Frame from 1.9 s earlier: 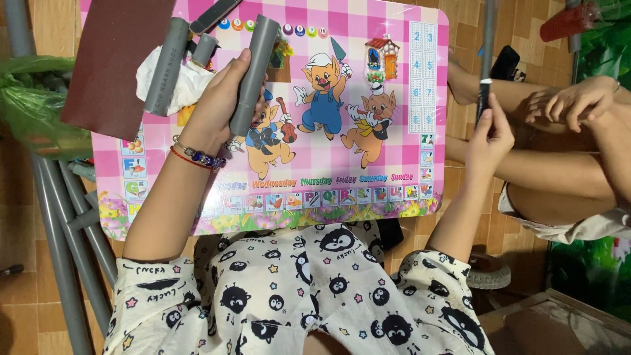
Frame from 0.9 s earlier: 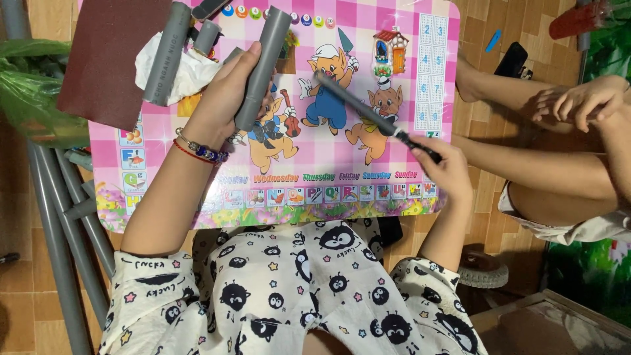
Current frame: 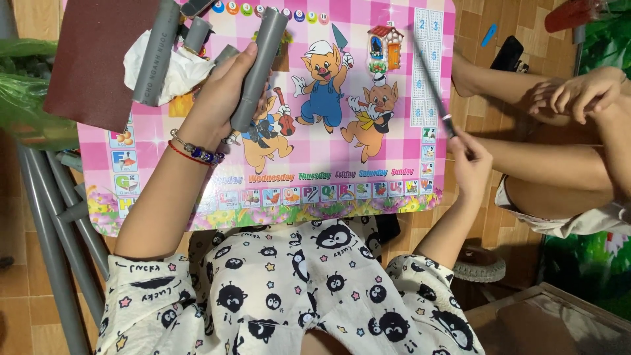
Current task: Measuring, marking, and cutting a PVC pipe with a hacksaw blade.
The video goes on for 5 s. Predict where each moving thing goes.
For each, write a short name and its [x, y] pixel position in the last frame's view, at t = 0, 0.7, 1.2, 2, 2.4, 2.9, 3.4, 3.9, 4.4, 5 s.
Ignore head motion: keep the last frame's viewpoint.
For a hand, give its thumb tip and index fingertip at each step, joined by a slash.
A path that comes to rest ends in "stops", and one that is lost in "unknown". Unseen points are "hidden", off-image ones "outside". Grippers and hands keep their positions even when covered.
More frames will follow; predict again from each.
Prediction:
short gray PVC pipe: [258, 70] [265, 79] [264, 76] [264, 77] [267, 78] [271, 83] [284, 95] [291, 112] stops
small black-handled hacksaw: [440, 97] [419, 98] [438, 89] [464, 72] [457, 75] [476, 85] [442, 88] [377, 116] [370, 123] [341, 141]
left hand: [248, 46]/[265, 69] [260, 56]/[273, 72] [258, 54]/[272, 73] [258, 54]/[272, 74] [261, 58]/[274, 74] [265, 61]/[272, 83] [288, 89]/[281, 102] [307, 118]/[296, 100] [309, 108]/[296, 89] [286, 88]/[295, 85]
right hand: [454, 144]/[456, 131] [444, 136]/[444, 121] [458, 133]/[460, 119] [466, 121]/[470, 110] [462, 125]/[466, 111] [472, 133]/[478, 119] [449, 142]/[455, 125] [390, 171]/[382, 159] [389, 180]/[378, 169] [371, 193]/[362, 177]

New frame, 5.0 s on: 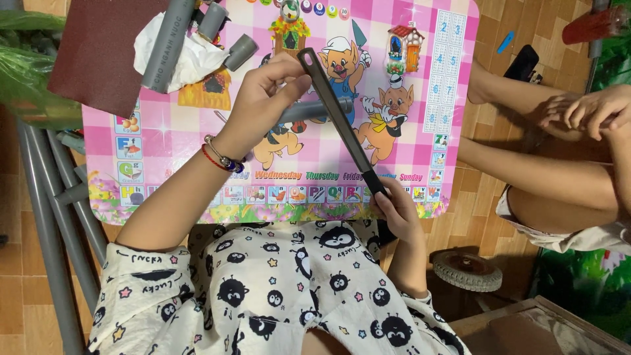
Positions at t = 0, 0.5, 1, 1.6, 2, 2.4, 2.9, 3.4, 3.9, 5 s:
small black-handled hacksaw: [352, 141] [353, 141] [350, 142] [365, 136] [376, 124] [382, 120] [411, 111] [360, 127] [357, 128] [351, 118]
left hand: [306, 85]/[314, 82] [307, 88]/[313, 85] [307, 89]/[304, 91] [296, 72]/[298, 73] outside outside outside [324, 116]/[325, 102] [328, 114]/[325, 101] [336, 113]/[323, 102]
right hand: [378, 196]/[370, 179] [378, 196]/[371, 179] [378, 196]/[372, 178] [383, 192]/[376, 176] [385, 184]/[379, 168] [393, 177]/[376, 163] [403, 177]/[412, 160] [369, 187]/[377, 175] [361, 191]/[365, 174] [353, 177]/[355, 168]

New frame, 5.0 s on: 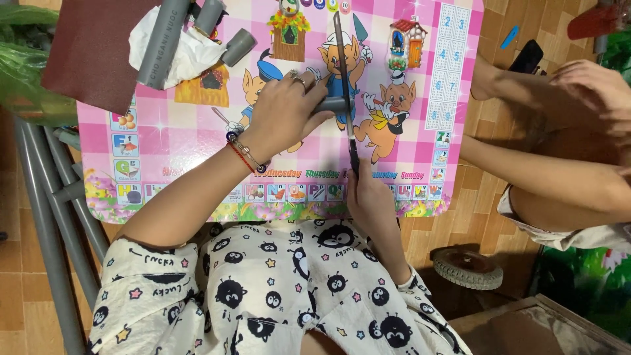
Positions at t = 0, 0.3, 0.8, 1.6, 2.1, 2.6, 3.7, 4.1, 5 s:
right hand: [352, 174]/[354, 166] [354, 171]/[356, 163] [352, 171]/[352, 166] [348, 167]/[352, 159] [347, 166]/[352, 151] stops

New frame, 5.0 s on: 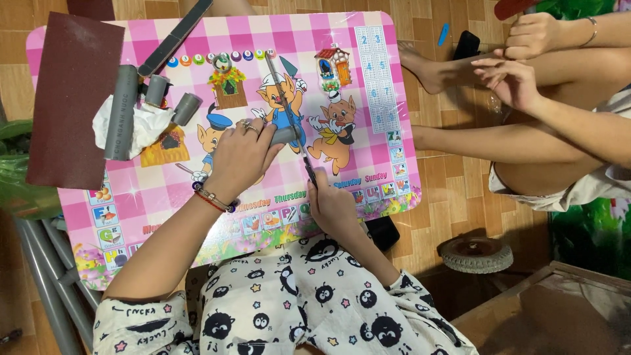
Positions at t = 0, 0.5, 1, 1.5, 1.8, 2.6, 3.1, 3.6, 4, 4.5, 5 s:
short gray PVC pipe: [259, 140] [254, 137] [256, 140] [260, 145] [260, 145] [246, 132] [240, 124] [244, 125] [270, 151] [239, 122] [246, 129]
left hand: [281, 141]/[272, 126] [278, 136]/[268, 121] [282, 141]/[272, 125] [289, 145]/[270, 134] [286, 144]/[264, 129] [268, 128]/[242, 117] [261, 124]/[236, 114] [261, 128]/[238, 119] [288, 151]/[268, 141] [259, 126]/[226, 118] [263, 128]/[238, 124]
right hand: [311, 184]/[314, 172] [315, 180]/[318, 177] [316, 183]/[323, 184] [314, 179]/[317, 173] [314, 182]/[319, 172] [316, 190]/[321, 180] [314, 188]/[320, 187] [317, 189]/[321, 185] [317, 177]/[319, 178] stops

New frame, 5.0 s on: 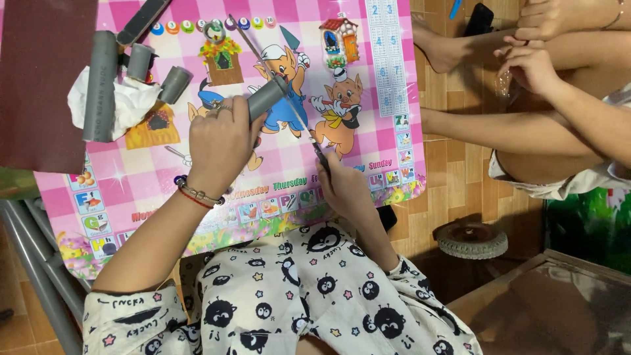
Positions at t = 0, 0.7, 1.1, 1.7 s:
short gray PVC pipe: [247, 110] [233, 110] [236, 117] [241, 117]
small black-handled hacksaw: [296, 111] [322, 111] [295, 125] [294, 126]
left hand: [266, 110]/[239, 104] [251, 112]/[234, 96] [256, 117]/[244, 104] [261, 114]/[236, 108]
right hand: [320, 167]/[323, 166] [333, 168]/[330, 166] [316, 175]/[317, 184] [313, 179]/[318, 179]

